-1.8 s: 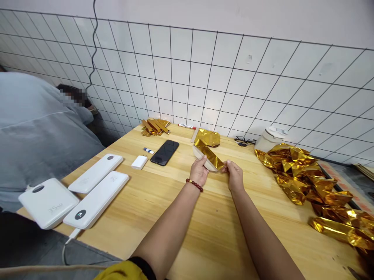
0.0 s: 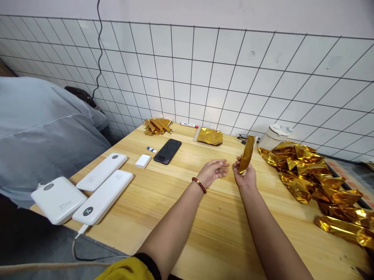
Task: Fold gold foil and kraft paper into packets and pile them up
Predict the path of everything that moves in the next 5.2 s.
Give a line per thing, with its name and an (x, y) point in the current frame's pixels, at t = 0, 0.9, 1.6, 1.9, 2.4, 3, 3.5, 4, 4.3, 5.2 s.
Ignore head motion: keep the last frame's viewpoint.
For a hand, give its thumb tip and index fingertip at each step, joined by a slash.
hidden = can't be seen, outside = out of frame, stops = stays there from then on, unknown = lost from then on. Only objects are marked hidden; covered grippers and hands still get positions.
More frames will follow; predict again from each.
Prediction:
gold foil sheet with kraft paper backing: (247, 155) (219, 166) (219, 158) (218, 157) (222, 158) (220, 160) (219, 156) (223, 154) (223, 152) (214, 155)
left hand: (224, 163)/(226, 163) (214, 157)/(213, 156) (210, 153)/(211, 151) (208, 152)/(209, 150) (215, 158)/(216, 155) (210, 154)/(212, 154) (198, 147)/(206, 148) (212, 155)/(212, 153) (212, 155)/(210, 154) (209, 157)/(208, 152)
right hand: (242, 158)/(242, 157) (233, 158)/(232, 156) (232, 158)/(232, 157) (233, 158)/(232, 158) (238, 157)/(237, 158) (233, 159)/(231, 157) (231, 160)/(232, 157) (234, 159)/(235, 156) (230, 160)/(232, 154) (235, 158)/(233, 155)

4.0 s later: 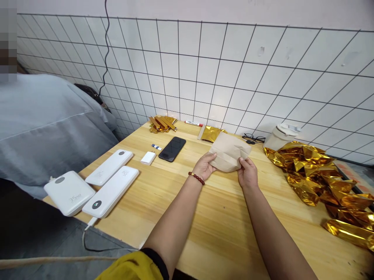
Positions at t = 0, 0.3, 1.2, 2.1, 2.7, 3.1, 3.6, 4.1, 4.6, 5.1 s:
gold foil sheet with kraft paper backing: (228, 152) (228, 151) (219, 154) (226, 155) (226, 154) (226, 156) (224, 154) (218, 154) (215, 157) (212, 158)
left hand: (217, 154)/(217, 151) (217, 153)/(215, 153) (214, 155)/(213, 150) (216, 151)/(219, 152) (223, 161)/(222, 154) (222, 161)/(219, 155) (216, 154)/(213, 151) (213, 152)/(214, 147) (210, 152)/(213, 148) (208, 147)/(210, 147)
right hand: (240, 158)/(240, 155) (235, 159)/(237, 153) (241, 157)/(238, 154) (236, 158)/(236, 160) (237, 158)/(237, 159) (251, 155)/(240, 156) (230, 162)/(232, 157) (225, 165)/(223, 163) (225, 163)/(225, 154) (220, 167)/(217, 160)

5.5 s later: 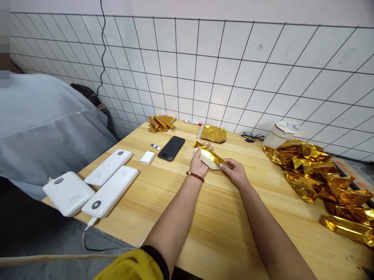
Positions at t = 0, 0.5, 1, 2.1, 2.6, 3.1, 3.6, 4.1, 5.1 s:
gold foil sheet with kraft paper backing: (209, 156) (210, 157) (214, 158) (230, 152) (225, 154) (224, 153) (223, 154) (218, 158) (218, 159)
left hand: (201, 146)/(204, 143) (203, 146)/(206, 144) (211, 147)/(215, 147) (225, 159)/(222, 157) (217, 151)/(218, 151) (215, 150)/(215, 151) (216, 151)/(216, 152) (213, 152)/(213, 148) (210, 151)/(212, 148)
right hand: (221, 164)/(219, 163) (224, 161)/(221, 161) (220, 165)/(221, 165) (232, 157)/(234, 162) (230, 157)/(228, 161) (243, 158)/(240, 153) (233, 157)/(234, 154) (226, 159)/(227, 157) (227, 159)/(227, 156)

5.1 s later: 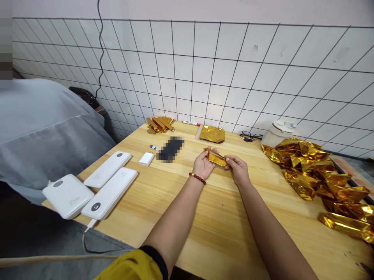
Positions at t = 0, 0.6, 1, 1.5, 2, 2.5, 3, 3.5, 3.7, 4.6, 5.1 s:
gold foil sheet with kraft paper backing: (217, 159) (213, 161) (217, 159) (212, 161) (213, 158) (215, 154) (219, 154) (216, 153) (217, 155) (224, 155) (227, 155)
left hand: (208, 151)/(210, 148) (202, 148)/(206, 149) (210, 153)/(209, 148) (203, 149)/(205, 149) (207, 153)/(205, 148) (209, 149)/(207, 149) (213, 150)/(209, 152) (211, 152)/(208, 148) (211, 156)/(211, 150) (216, 152)/(216, 147) (220, 155)/(220, 148)
right hand: (225, 158)/(225, 156) (222, 162)/(221, 160) (226, 158)/(225, 156) (222, 163)/(219, 160) (225, 158)/(222, 155) (226, 157)/(226, 155) (233, 155)/(232, 155) (230, 156)/(229, 155) (229, 156)/(229, 155) (232, 155)/(227, 155) (235, 154)/(230, 157)

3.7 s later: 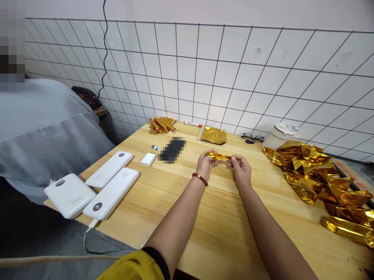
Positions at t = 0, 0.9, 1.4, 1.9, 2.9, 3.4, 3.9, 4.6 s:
gold foil sheet with kraft paper backing: (219, 156) (226, 156) (229, 156) (225, 155) (228, 156) (225, 156) (228, 156) (224, 159)
left hand: (213, 157)/(213, 151) (218, 154)/(218, 149) (222, 156)/(222, 149) (218, 150)/(217, 145) (221, 155)/(221, 150) (219, 152)/(219, 148) (217, 151)/(220, 152) (216, 149)/(217, 148)
right hand: (231, 158)/(231, 156) (234, 157)/(229, 156) (238, 156)/(232, 158) (231, 159)/(230, 150) (237, 156)/(233, 150) (234, 157)/(231, 150) (238, 155)/(232, 154) (235, 156)/(229, 158)

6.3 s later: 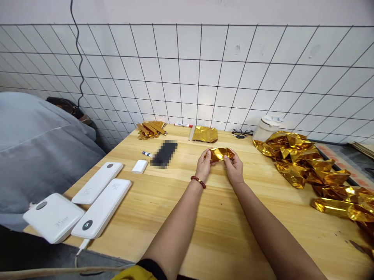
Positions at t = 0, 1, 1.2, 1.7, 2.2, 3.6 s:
gold foil sheet with kraft paper backing: (220, 154) (218, 163) (216, 168) (215, 158) (222, 157) (219, 157)
left hand: (211, 150)/(213, 148) (216, 153)/(215, 149) (223, 161)/(221, 155) (208, 153)/(206, 150) (217, 154)/(216, 150) (215, 159)/(213, 152)
right hand: (225, 156)/(225, 149) (226, 155)/(224, 153) (222, 157)/(221, 150) (220, 155)/(220, 154) (228, 152)/(223, 155) (222, 158)/(222, 151)

